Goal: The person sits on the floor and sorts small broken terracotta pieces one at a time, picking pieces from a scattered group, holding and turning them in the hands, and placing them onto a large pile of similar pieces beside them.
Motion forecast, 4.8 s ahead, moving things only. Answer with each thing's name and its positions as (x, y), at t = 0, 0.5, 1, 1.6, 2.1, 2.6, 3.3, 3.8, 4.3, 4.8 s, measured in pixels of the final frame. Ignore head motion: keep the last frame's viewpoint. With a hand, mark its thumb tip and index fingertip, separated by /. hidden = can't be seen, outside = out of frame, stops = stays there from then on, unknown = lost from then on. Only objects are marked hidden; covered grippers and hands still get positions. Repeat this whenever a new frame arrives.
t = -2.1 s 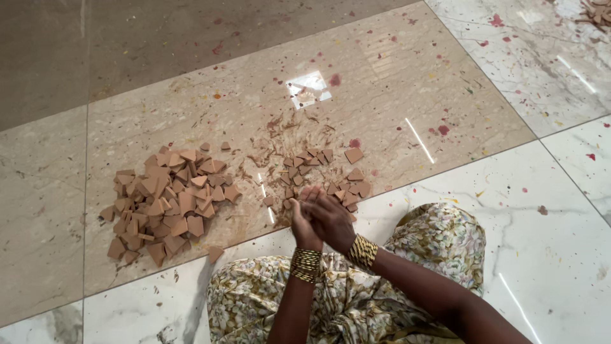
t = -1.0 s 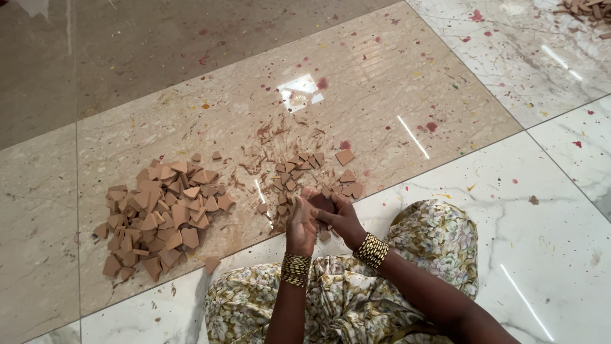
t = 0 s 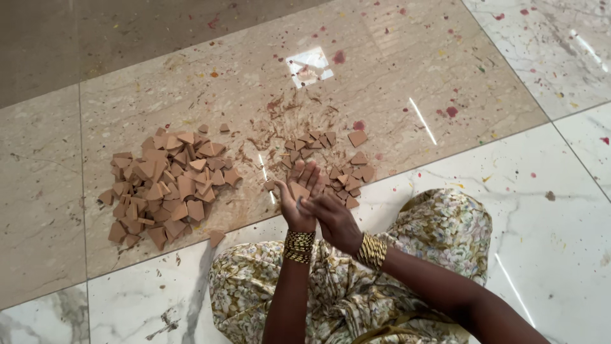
dark brown sandpaper piece: (304, 204) (325, 183) (306, 187) (328, 169) (318, 175) (320, 200) (281, 184) (272, 179) (354, 195) (336, 193)
small terracotta piece: (299, 192) (301, 190) (306, 190) (313, 191) (311, 193) (305, 187) hidden hidden hidden hidden
left hand: (278, 182)/(304, 164) (272, 185)/(302, 181) (274, 188)/(307, 187) (297, 180)/(307, 181) (291, 179)/(298, 174) (290, 179)/(301, 179) (280, 188)/(285, 184) (245, 195)/(241, 194) (319, 195)/(306, 182) (305, 173)/(287, 162)
right hand: (311, 209)/(300, 198) (335, 192)/(331, 183) (316, 187)/(318, 184) (327, 167)/(333, 164) (315, 180)/(319, 176) (313, 201)/(317, 197) (281, 182)/(282, 180) (268, 175)/(268, 171) (347, 187)/(347, 184) (332, 189)/(331, 184)

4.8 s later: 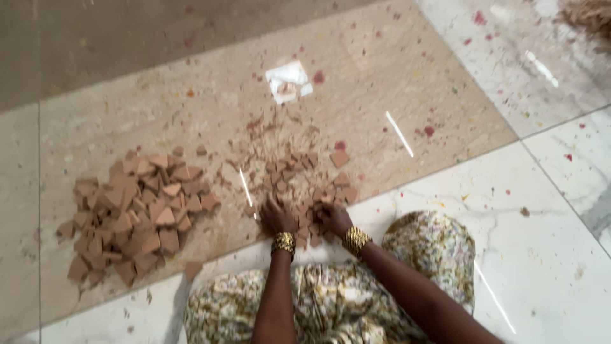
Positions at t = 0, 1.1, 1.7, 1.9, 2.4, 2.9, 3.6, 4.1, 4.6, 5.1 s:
dark brown sandpaper piece: (319, 214) (303, 193) (306, 185) (313, 195) (314, 192) (310, 196) (308, 202) (311, 197) (310, 198) (309, 206)
left hand: (287, 194)/(268, 183) (280, 201)/(294, 189) (283, 202)/(290, 188) (278, 198)/(294, 186) (300, 201)/(308, 194) (292, 200)/(302, 192) (291, 199)/(308, 196) (291, 199)/(308, 199) (295, 203)/(309, 213) (285, 206)/(306, 205)
right hand: (315, 210)/(314, 205) (302, 201)/(304, 190) (307, 190)/(309, 182) (312, 194)/(311, 184) (313, 191)/(313, 185) (310, 197)/(309, 194) (307, 197)/(317, 197) (309, 200)/(314, 201) (308, 198)/(316, 196) (306, 209)/(316, 204)

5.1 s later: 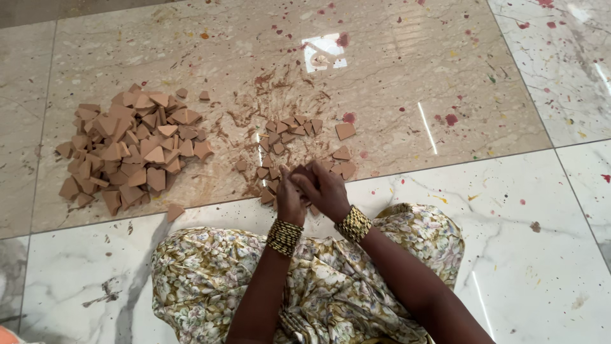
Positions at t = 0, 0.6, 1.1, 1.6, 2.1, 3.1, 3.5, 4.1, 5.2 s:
dark brown sandpaper piece: (301, 173) (303, 173) (298, 176) (300, 157) (298, 171) (305, 165) (303, 170) (310, 160) (302, 167)
small terracotta piece: hidden (284, 177) hidden hidden hidden (298, 181) (298, 180) (299, 177) (292, 178)
left hand: (280, 170)/(303, 173) (278, 169)/(293, 166) (269, 165)/(293, 149) (283, 164)/(303, 153) (288, 164)/(309, 166) (286, 168)/(300, 164) (282, 167)/(298, 169) (287, 168)/(299, 173) (273, 169)/(295, 154)
right hand: (297, 176)/(309, 172) (302, 178)/(305, 176) (295, 180)/(307, 159) (298, 162)/(311, 159) (298, 174)/(305, 175) (302, 168)/(311, 170) (298, 174)/(302, 172) (307, 158)/(311, 165) (298, 173)/(305, 165)

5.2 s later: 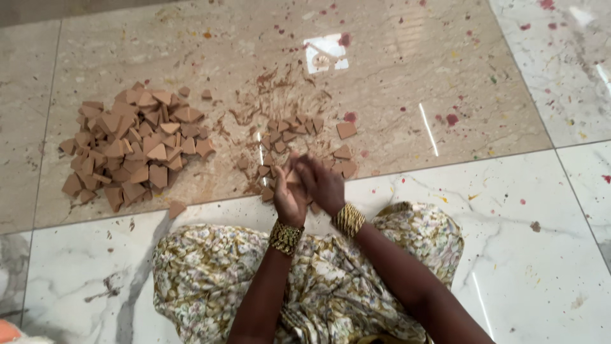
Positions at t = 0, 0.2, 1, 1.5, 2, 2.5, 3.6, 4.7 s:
dark brown sandpaper piece: (303, 165) (295, 176) (298, 177) (319, 156) (311, 162) (303, 173) (303, 175) (316, 157)
left hand: (274, 167)/(296, 153) (270, 165)/(293, 149) (269, 165)/(302, 181) (279, 167)/(294, 182) (285, 164)/(298, 162) (287, 167)/(303, 163) (293, 161)/(306, 170) (294, 170)/(305, 173)
right hand: (299, 172)/(306, 164) (297, 177)/(299, 167) (297, 180)/(298, 174) (315, 158)/(315, 151) (302, 168)/(309, 168) (298, 169)/(304, 169) (300, 174)/(308, 168) (315, 157)/(316, 147)

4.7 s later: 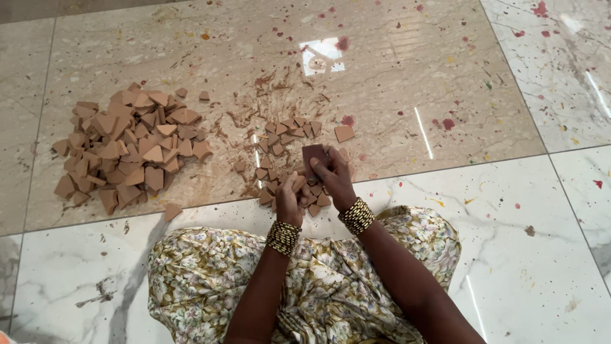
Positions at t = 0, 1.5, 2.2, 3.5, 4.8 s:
dark brown sandpaper piece: (314, 160) (311, 163) (303, 175) (325, 159) (311, 168)
left hand: (292, 172)/(303, 176) (266, 167)/(290, 171) (271, 172)/(287, 162) (312, 172)/(301, 168) (284, 171)/(291, 166)
right hand: (313, 160)/(314, 150) (307, 164)/(309, 166) (299, 173)/(311, 175) (324, 153)/(323, 150) (302, 171)/(310, 176)

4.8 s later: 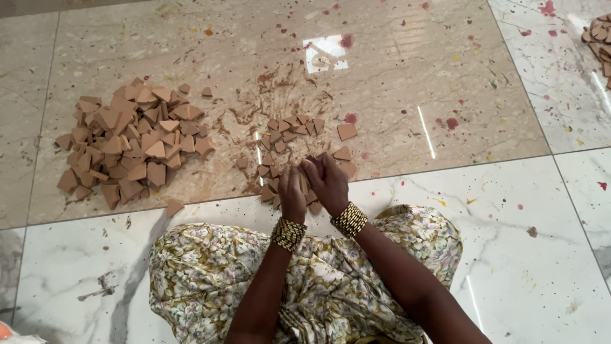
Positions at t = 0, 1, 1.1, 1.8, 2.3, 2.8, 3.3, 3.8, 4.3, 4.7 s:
dark brown sandpaper piece: (313, 165) (327, 154) (320, 159) (310, 153) (289, 175) (319, 149) (304, 181) (245, 136) (211, 186) (233, 151)
small terracotta piece: (303, 180) (292, 175) (295, 177) hidden hidden (299, 173) (265, 160) (231, 148) hidden hidden
left hand: (286, 168)/(293, 163) (279, 161)/(290, 165) (284, 161)/(292, 161) (286, 158)/(295, 155) (262, 166)/(293, 148) (284, 165)/(303, 161) (290, 179)/(309, 178) (203, 158)/(223, 143) (169, 198)/(175, 177) (182, 181)/(190, 170)
right hand: (304, 168)/(312, 173) (329, 151)/(330, 143) (323, 153)/(321, 143) (318, 164)/(317, 155) (295, 186)/(291, 172) (322, 156)/(319, 153) (301, 190)/(308, 182) (241, 146)/(245, 143) (214, 198)/(213, 196) (229, 164)/(232, 158)

